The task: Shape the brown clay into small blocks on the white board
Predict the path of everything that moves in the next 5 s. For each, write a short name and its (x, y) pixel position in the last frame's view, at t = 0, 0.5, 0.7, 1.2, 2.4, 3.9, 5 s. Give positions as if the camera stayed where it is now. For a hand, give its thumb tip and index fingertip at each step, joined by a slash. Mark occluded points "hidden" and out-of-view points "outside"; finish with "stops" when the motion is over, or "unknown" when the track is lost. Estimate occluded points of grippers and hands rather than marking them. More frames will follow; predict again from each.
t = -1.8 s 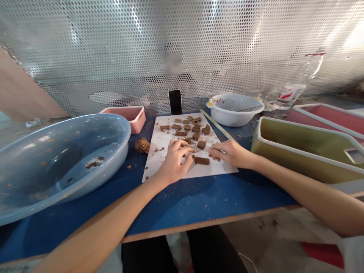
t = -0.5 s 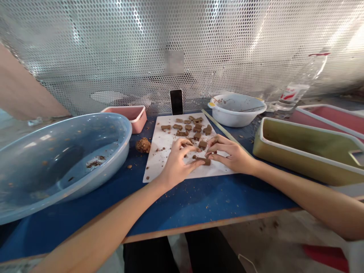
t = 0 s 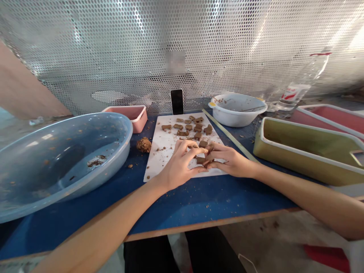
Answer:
left hand: (207, 169)/(208, 152) (207, 169)/(206, 152) (207, 167)/(205, 150) (208, 169)/(205, 147) (194, 157)/(196, 140) (192, 157)/(196, 142) (192, 157)/(199, 154)
right hand: (208, 166)/(204, 166) (208, 166)/(204, 167) (208, 165)/(201, 162) (207, 165)/(203, 163) (208, 159)/(209, 159) (209, 161)/(205, 160) (210, 156)/(208, 159)

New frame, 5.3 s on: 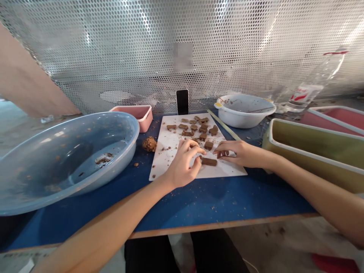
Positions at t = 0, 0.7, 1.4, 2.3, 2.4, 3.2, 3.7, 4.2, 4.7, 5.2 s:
left hand: (198, 157)/(205, 157) (198, 157)/(206, 157) (198, 156)/(205, 156) (205, 167)/(212, 162) (206, 168)/(213, 162) (208, 170)/(214, 163) (208, 168)/(212, 164) stops
right hand: (219, 157)/(213, 156) (219, 158)/(215, 163) (219, 162)/(213, 163) (218, 158)/(220, 159) (217, 158)/(219, 159) (218, 158)/(215, 155) (220, 160)/(217, 158) (218, 159)/(220, 161) (219, 159)/(220, 162) (220, 158)/(215, 154)

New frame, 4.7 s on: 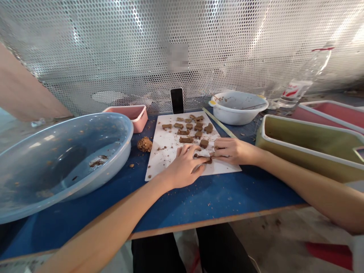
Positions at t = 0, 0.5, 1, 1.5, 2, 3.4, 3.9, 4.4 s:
left hand: (204, 166)/(209, 160) (203, 166)/(206, 161) (202, 165)/(207, 161) (203, 166)/(207, 161) (202, 165)/(208, 161) (193, 156)/(197, 156) (194, 158)/(197, 158) (198, 164)/(205, 163)
right hand: (214, 157)/(215, 160) (216, 155)/(210, 152) (214, 157)/(210, 156) (214, 158)/(211, 157) (213, 158)/(212, 158) (219, 160)/(216, 165) stops

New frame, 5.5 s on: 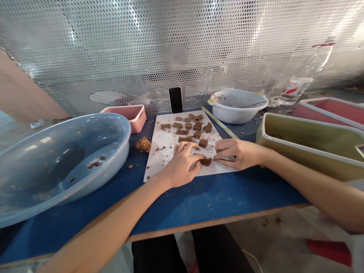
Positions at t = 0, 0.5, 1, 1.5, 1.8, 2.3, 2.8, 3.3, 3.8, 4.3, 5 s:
left hand: (198, 162)/(204, 161) (201, 166)/(208, 162) (203, 167)/(208, 168) (199, 164)/(207, 162) (197, 163)/(205, 162) (196, 162)/(204, 160) (196, 160)/(201, 159) (196, 162)/(203, 162) (196, 161)/(202, 164) (194, 160)/(199, 164) (189, 154)/(196, 156)
right hand: (217, 161)/(213, 165) (216, 162)/(212, 166) (217, 164)/(208, 166) (216, 161)/(210, 158) (212, 161)/(209, 161) (212, 161)/(209, 159) (212, 160)/(207, 160) (216, 158)/(211, 158) (213, 159)/(208, 160) (215, 159)/(207, 156) (204, 164)/(203, 159)

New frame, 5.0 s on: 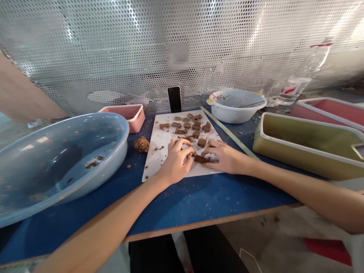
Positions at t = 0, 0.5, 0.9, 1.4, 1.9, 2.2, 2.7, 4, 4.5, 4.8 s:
left hand: (188, 154)/(195, 156) (188, 154)/(195, 156) (188, 154)/(192, 151) (188, 155)/(192, 148) (188, 155)/(192, 147) (188, 154)/(191, 146) (194, 157)/(196, 155) (191, 154)/(194, 147) stops
right hand: (202, 164)/(202, 158) (206, 163)/(203, 156) (206, 162)/(204, 154) (206, 160)/(203, 153) (199, 159)/(198, 153) (198, 159)/(196, 152) (204, 156)/(200, 149) (210, 152)/(207, 151) (208, 146)/(211, 149) (208, 151)/(212, 152)

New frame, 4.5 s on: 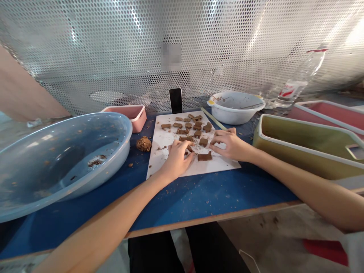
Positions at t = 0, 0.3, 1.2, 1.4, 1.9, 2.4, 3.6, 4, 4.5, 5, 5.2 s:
left hand: (192, 153)/(194, 147) (192, 153)/(194, 147) (191, 153)/(194, 148) (191, 154)/(194, 147) (191, 153)/(194, 148) (191, 153)/(194, 148) (191, 153)/(194, 148) (191, 154)/(195, 153) (202, 162)/(207, 159) stops

